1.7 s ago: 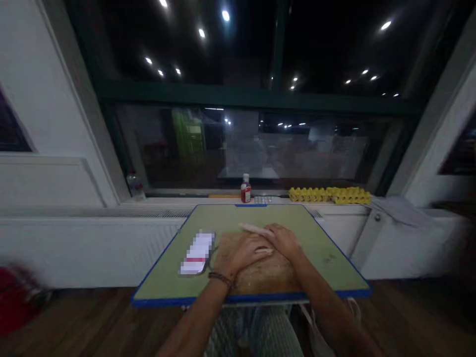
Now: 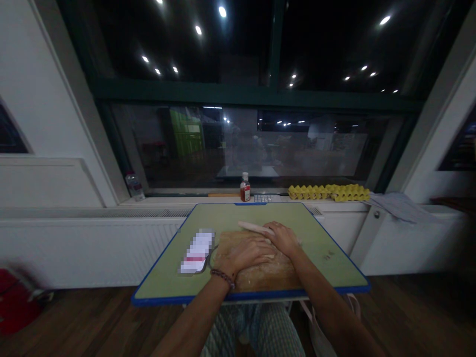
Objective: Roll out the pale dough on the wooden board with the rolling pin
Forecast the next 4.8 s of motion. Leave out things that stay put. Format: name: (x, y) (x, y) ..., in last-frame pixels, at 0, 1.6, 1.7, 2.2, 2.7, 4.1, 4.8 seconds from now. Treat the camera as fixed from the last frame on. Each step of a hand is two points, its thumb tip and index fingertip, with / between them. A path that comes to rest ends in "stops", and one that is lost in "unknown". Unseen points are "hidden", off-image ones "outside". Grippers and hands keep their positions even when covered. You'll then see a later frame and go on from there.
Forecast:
wooden rolling pin: (269, 233) (261, 242) (260, 243) (262, 246) (262, 245) (264, 253) (262, 246)
left hand: (272, 257)/(273, 256) (248, 235)/(247, 234) (249, 235)/(248, 233) (257, 236)/(251, 223) (259, 238)/(256, 222) (259, 243)/(263, 233) (260, 235)/(261, 224)
right hand: (264, 232)/(264, 229) (274, 238)/(274, 228) (274, 239)/(275, 230) (271, 247)/(273, 236) (270, 235)/(270, 227) (271, 246)/(269, 233) (270, 238)/(269, 230)

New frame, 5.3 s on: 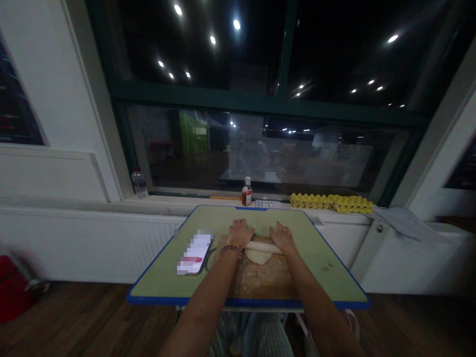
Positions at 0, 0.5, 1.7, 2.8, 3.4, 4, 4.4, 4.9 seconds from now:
left hand: (252, 229)/(247, 223) (252, 230)/(247, 231) (251, 233)/(247, 233) (266, 242)/(260, 238) (266, 248)/(260, 241) (263, 249)/(264, 239) stops

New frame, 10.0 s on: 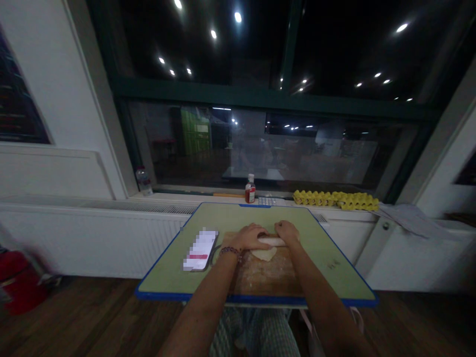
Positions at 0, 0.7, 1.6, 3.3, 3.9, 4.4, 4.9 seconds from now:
wooden rolling pin: (266, 242) (266, 242) (267, 242) (267, 245) (267, 250) (267, 255) (267, 258)
right hand: (277, 224)/(278, 227) (277, 224)/(277, 227) (277, 224)/(278, 227) (276, 236)/(272, 236) (275, 239)/(273, 235) (276, 246)/(274, 237) (276, 249)/(273, 241)

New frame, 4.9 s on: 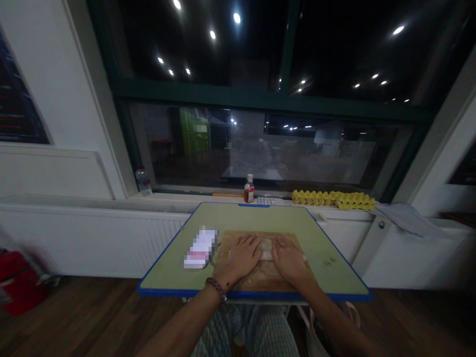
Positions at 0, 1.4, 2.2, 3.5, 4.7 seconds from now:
wooden rolling pin: (266, 256) (264, 242) stops
left hand: (260, 249)/(262, 238) (257, 225)/(255, 222) (256, 223)/(250, 229) (256, 227)/(251, 231) (256, 228)/(251, 231)

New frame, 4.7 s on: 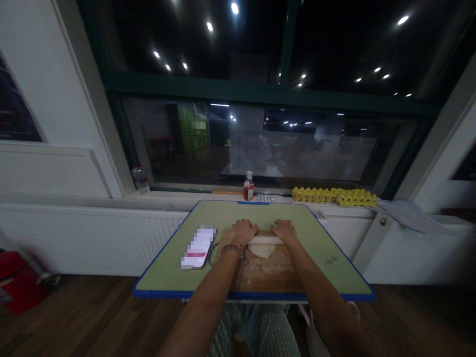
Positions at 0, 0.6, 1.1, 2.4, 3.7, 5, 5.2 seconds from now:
wooden rolling pin: (265, 241) (264, 241) (265, 241) (265, 247) (267, 254) (264, 245) (264, 242)
left hand: (255, 226)/(250, 229) (258, 230)/(252, 230) (260, 234)/(258, 233) (264, 240)/(259, 229) (262, 248)/(270, 237) (259, 228)/(261, 220) (256, 225)/(254, 215)
right hand: (273, 227)/(276, 225) (272, 227)/(275, 226) (271, 228)/(274, 229) (273, 234)/(271, 229) (276, 245)/(271, 235) (267, 236)/(263, 234) (266, 234)/(264, 231)

